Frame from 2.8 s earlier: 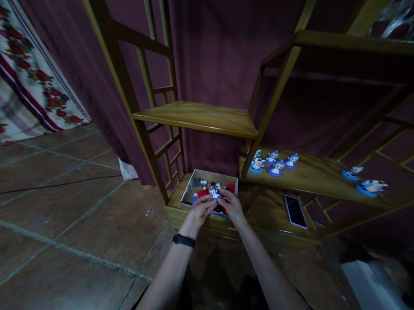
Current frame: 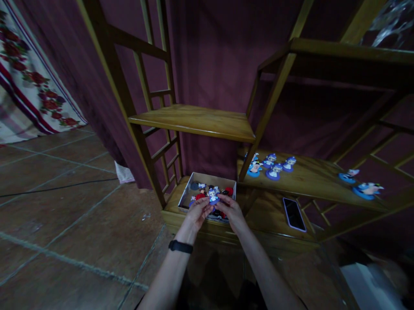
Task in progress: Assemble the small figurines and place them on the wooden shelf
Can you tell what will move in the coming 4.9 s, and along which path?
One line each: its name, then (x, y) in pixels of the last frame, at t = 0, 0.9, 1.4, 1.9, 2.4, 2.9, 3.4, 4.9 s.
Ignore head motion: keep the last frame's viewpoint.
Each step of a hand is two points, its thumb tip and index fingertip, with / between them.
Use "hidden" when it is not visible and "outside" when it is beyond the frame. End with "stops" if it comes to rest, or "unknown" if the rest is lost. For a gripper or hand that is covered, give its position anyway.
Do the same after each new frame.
purple and white figurine with round base: (213, 197) (214, 200) (215, 200) (214, 201) (215, 205) (215, 205) (217, 199) (244, 213)
left hand: (210, 200)/(210, 198) (211, 197)/(212, 200) (211, 198)/(211, 198) (211, 199)/(212, 203) (210, 199)/(211, 206) (213, 202)/(212, 199) (213, 201)/(213, 201) (242, 223)/(240, 213)
right hand: (218, 203)/(218, 196) (220, 201)/(219, 195) (220, 200)/(218, 198) (221, 201)/(217, 196) (219, 204)/(216, 198) (220, 201)/(219, 200) (223, 202)/(220, 200) (248, 224)/(246, 215)

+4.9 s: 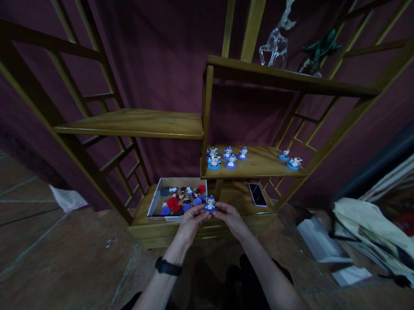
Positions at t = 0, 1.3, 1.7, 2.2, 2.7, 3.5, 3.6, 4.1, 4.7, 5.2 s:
right hand: (213, 213)/(212, 206) (220, 207)/(219, 200) (219, 208)/(217, 202) (219, 205)/(217, 200) (215, 209)/(213, 204) (216, 208)/(214, 205) (216, 208)/(214, 206) (215, 209)/(213, 205) (216, 211)/(213, 202) (217, 210)/(213, 201)

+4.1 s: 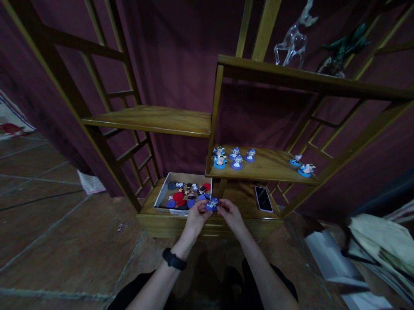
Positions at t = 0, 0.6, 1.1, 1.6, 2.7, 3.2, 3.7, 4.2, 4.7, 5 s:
left hand: (213, 213)/(210, 203) (211, 210)/(208, 195) (211, 208)/(211, 199) (210, 205)/(210, 198) (208, 204)/(209, 199) (212, 208)/(215, 202) (211, 208)/(213, 202) (215, 210)/(215, 202) (217, 211)/(214, 202) (218, 212)/(215, 204)

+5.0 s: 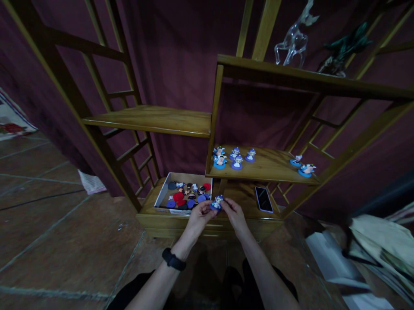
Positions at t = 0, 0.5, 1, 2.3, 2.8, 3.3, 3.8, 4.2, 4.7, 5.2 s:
purple and white figurine with round base: (217, 203) (217, 204) (217, 204) (216, 204) (215, 204) (215, 204) (213, 206) (218, 216) (222, 229) (222, 220)
left hand: (218, 212)/(215, 204) (218, 213)/(214, 205) (219, 213)/(213, 205) (218, 213)/(212, 203) (215, 212)/(211, 200) (216, 213)/(211, 202) (211, 217)/(209, 210) (216, 226)/(214, 215) (218, 239)/(220, 227) (220, 230)/(218, 219)
right hand: (222, 203)/(219, 200) (222, 203)/(220, 198) (222, 203)/(220, 198) (220, 205)/(219, 199) (219, 208)/(218, 199) (222, 208)/(220, 199) (219, 217)/(218, 208) (223, 230)/(221, 218) (224, 237)/(224, 221) (228, 232)/(227, 220)

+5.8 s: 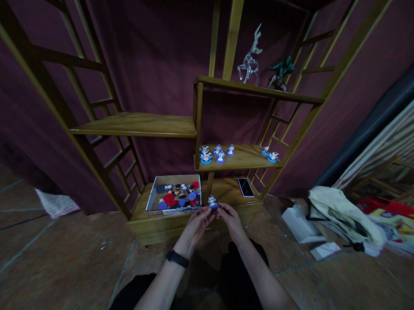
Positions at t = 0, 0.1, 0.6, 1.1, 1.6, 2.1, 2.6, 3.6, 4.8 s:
purple and white figurine with round base: (212, 203) (212, 204) (212, 205) (218, 207) (226, 204) (244, 160) (245, 153) (254, 149) (253, 148)
left hand: (210, 210)/(211, 208) (210, 210)/(210, 209) (210, 211)/(209, 209) (218, 216)/(213, 209) (221, 213)/(218, 204) (219, 210)/(217, 202) (215, 206)/(214, 200) (213, 200)/(212, 197) (203, 202)/(200, 196)
right hand: (220, 210)/(218, 206) (220, 210)/(218, 207) (221, 208)/(217, 207) (221, 210)/(221, 202) (227, 205)/(228, 199) (244, 161)/(246, 156) (244, 153)/(246, 149) (254, 150)/(252, 146) (256, 144)/(253, 141)

